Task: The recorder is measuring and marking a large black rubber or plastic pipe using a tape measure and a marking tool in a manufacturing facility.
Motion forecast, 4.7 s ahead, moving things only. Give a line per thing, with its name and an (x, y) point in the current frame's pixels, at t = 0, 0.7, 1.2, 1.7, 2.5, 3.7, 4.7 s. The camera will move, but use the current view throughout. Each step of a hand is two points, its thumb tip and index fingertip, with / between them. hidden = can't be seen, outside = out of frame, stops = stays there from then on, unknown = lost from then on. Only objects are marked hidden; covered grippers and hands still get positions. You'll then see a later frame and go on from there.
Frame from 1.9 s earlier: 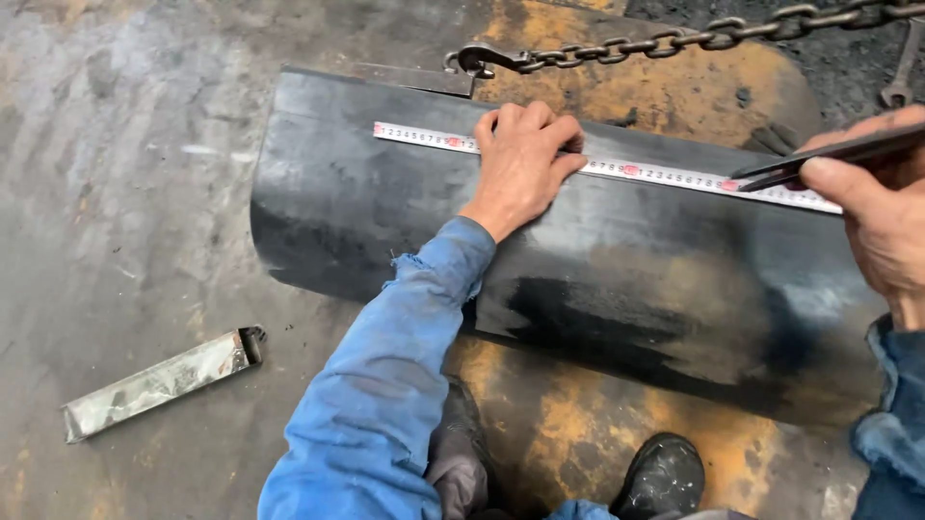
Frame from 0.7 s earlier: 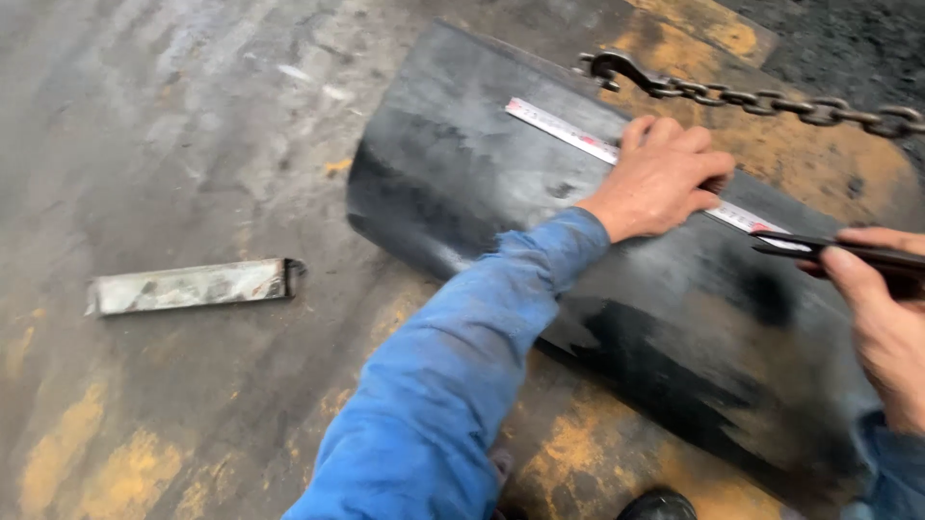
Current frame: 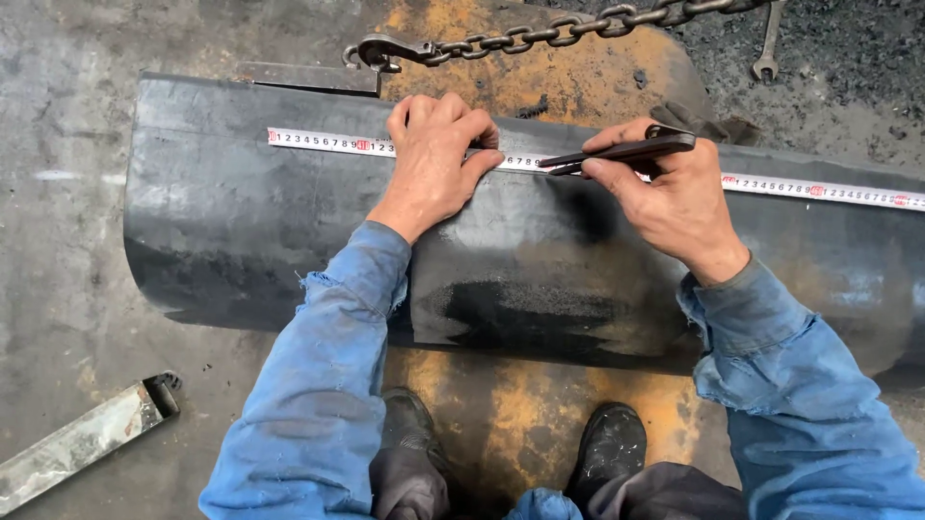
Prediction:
dark metal dividers: (622, 152) (613, 154) (612, 151) (603, 153) stops

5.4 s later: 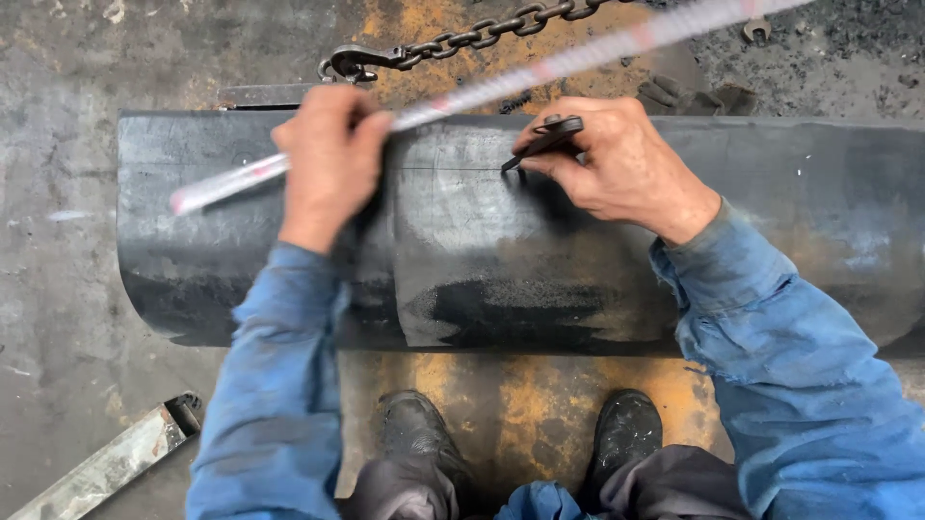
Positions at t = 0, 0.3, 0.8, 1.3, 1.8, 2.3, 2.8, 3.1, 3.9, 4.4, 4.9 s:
white measuring tape strip: (499, 87) (440, 104) (394, 160) (355, 125) stops
dark metal dividers: (546, 140) (537, 127) (550, 116) (561, 128) (549, 151) (547, 173) hidden hidden (524, 150) (544, 155) (572, 162)
left hand: (385, 120)/(370, 118) (291, 160)/(274, 159) (382, 156)/(363, 125) (518, 169)/(510, 173) (529, 180)/(512, 174) (532, 186)/(525, 176) (525, 167)/(550, 152) (516, 177)/(518, 163) (432, 100)/(437, 83) (516, 166)/(513, 152) (551, 182)/(539, 187)
right hand: (528, 162)/(525, 141) (521, 157)/(519, 137) (530, 132)/(538, 119) (529, 139)/(545, 126) (580, 172)/(558, 137) (581, 201)/(587, 196) (573, 191)/(523, 166) (536, 184)/(526, 171) (557, 142)/(558, 125) (584, 141)/(606, 129) (582, 156)/(602, 142)

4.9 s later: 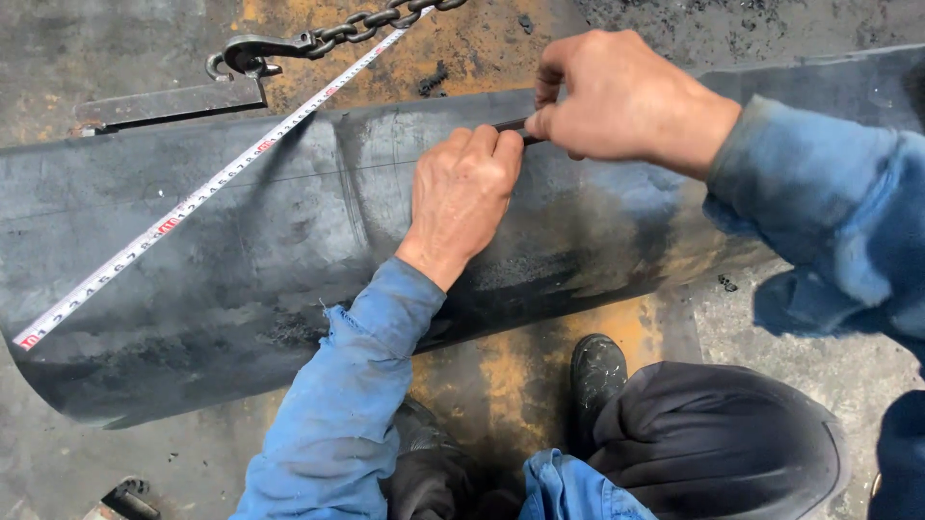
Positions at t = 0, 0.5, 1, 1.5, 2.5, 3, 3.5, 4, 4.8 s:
dark metal dividers: (529, 130) (513, 148) (499, 147) (451, 60) (380, 34) (374, 39) (375, 44) stops
left hand: (511, 154)/(500, 160) (498, 172)/(494, 158) (484, 146)/(484, 139) (452, 119)/(456, 102) (403, 72)/(401, 65) (402, 83)/(399, 79) (401, 85)/(398, 78) (398, 82)/(396, 79) (407, 88)/(405, 82)
right hand: (541, 123)/(555, 107) (547, 177)/(557, 159) (504, 128)/(515, 143) (548, 60)/(539, 88) (493, 130)/(510, 125) (493, 121)/(512, 120) (512, 136)/(534, 130) (503, 147)/(521, 145) (497, 155)/(518, 154)

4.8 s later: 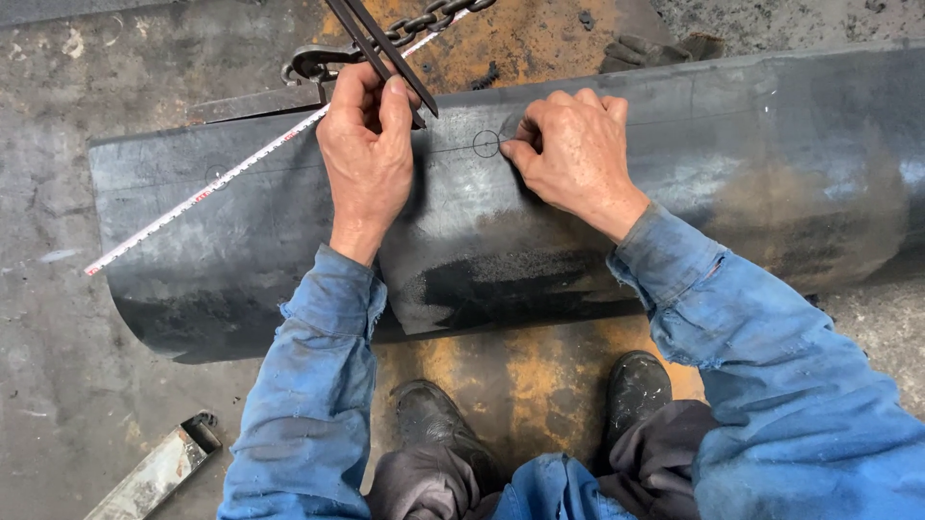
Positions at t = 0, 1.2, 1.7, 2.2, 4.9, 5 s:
white measuring tape strip: (299, 127) (299, 127) (299, 127) (299, 127) outside outside
dark metal dividers: (373, 40) (366, 43) (367, 39) (347, 29) outside outside
left hand: (398, 80)/(400, 76) (389, 79)/(391, 77) (391, 77)/(393, 72) (386, 75)/(389, 75) outside outside
right hand: (507, 148)/(530, 147) (506, 124)/(530, 132) (508, 142)/(528, 140) (533, 180)/(535, 166) outside outside

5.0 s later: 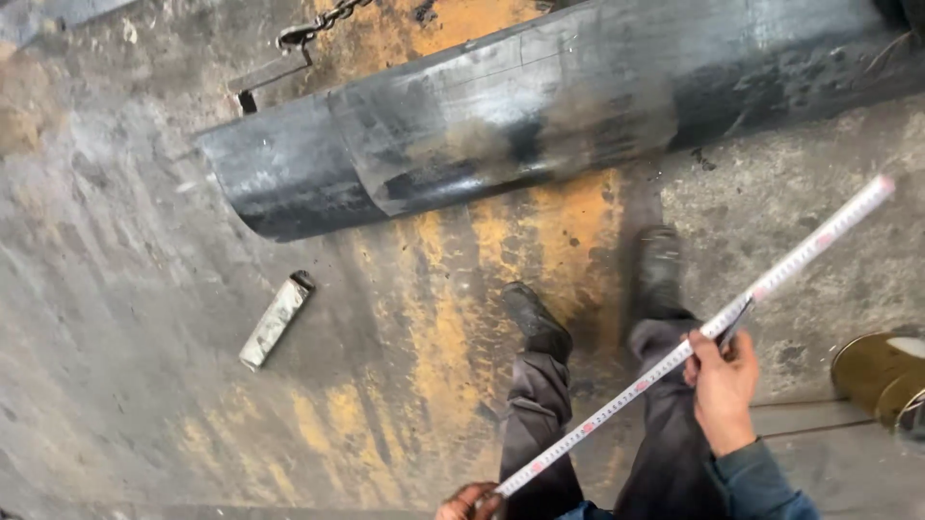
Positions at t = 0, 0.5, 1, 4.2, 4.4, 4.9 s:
white measuring tape strip: (643, 384) (774, 384) outside hidden outside (915, 465)
dark metal dividers: (730, 329) (875, 338) outside hidden outside outside
left hand: (496, 500)/(493, 486) (655, 460)/(647, 454) (906, 410)/(880, 400) outside/(910, 344) (898, 334)/(870, 328) (775, 365)/(770, 325)
right hand: (694, 331)/(706, 337) (835, 341)/(846, 345) outside unknown

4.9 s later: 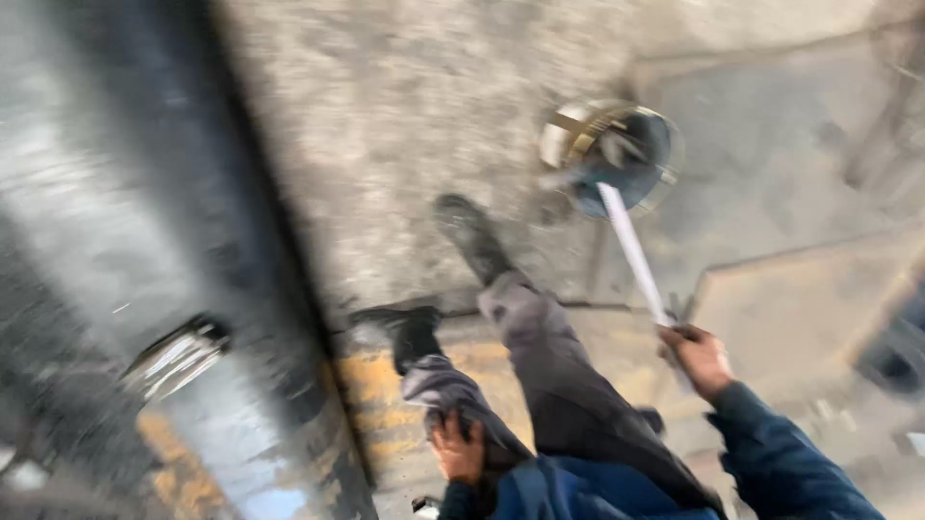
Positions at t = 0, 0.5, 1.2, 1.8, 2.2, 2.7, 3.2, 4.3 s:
white measuring tape strip: (643, 274) (641, 218) (596, 232) hidden hidden hidden hidden hidden
dark metal dividers: (679, 329) (664, 274) (699, 239) hidden hidden hidden hidden (226, 512)
shiny crumpled metal box: (176, 358) (176, 358) (176, 358) (184, 358) (201, 357) (195, 265) (121, 218) hidden
left hand: (477, 426)/(451, 409) (494, 412)/(460, 393) (469, 429)/(440, 415) (434, 449)/(423, 438) (409, 461)/(404, 449) (388, 459)/(385, 448) (396, 442)/(394, 434) (403, 450)/(417, 446)
right hand: (665, 335)/(666, 346) (648, 278)/(664, 296) (668, 245)/(700, 241) (221, 384)/(167, 364) (231, 384)/(175, 365) (222, 295)/(192, 263) (199, 253)/(164, 244) (226, 513)/(218, 507)

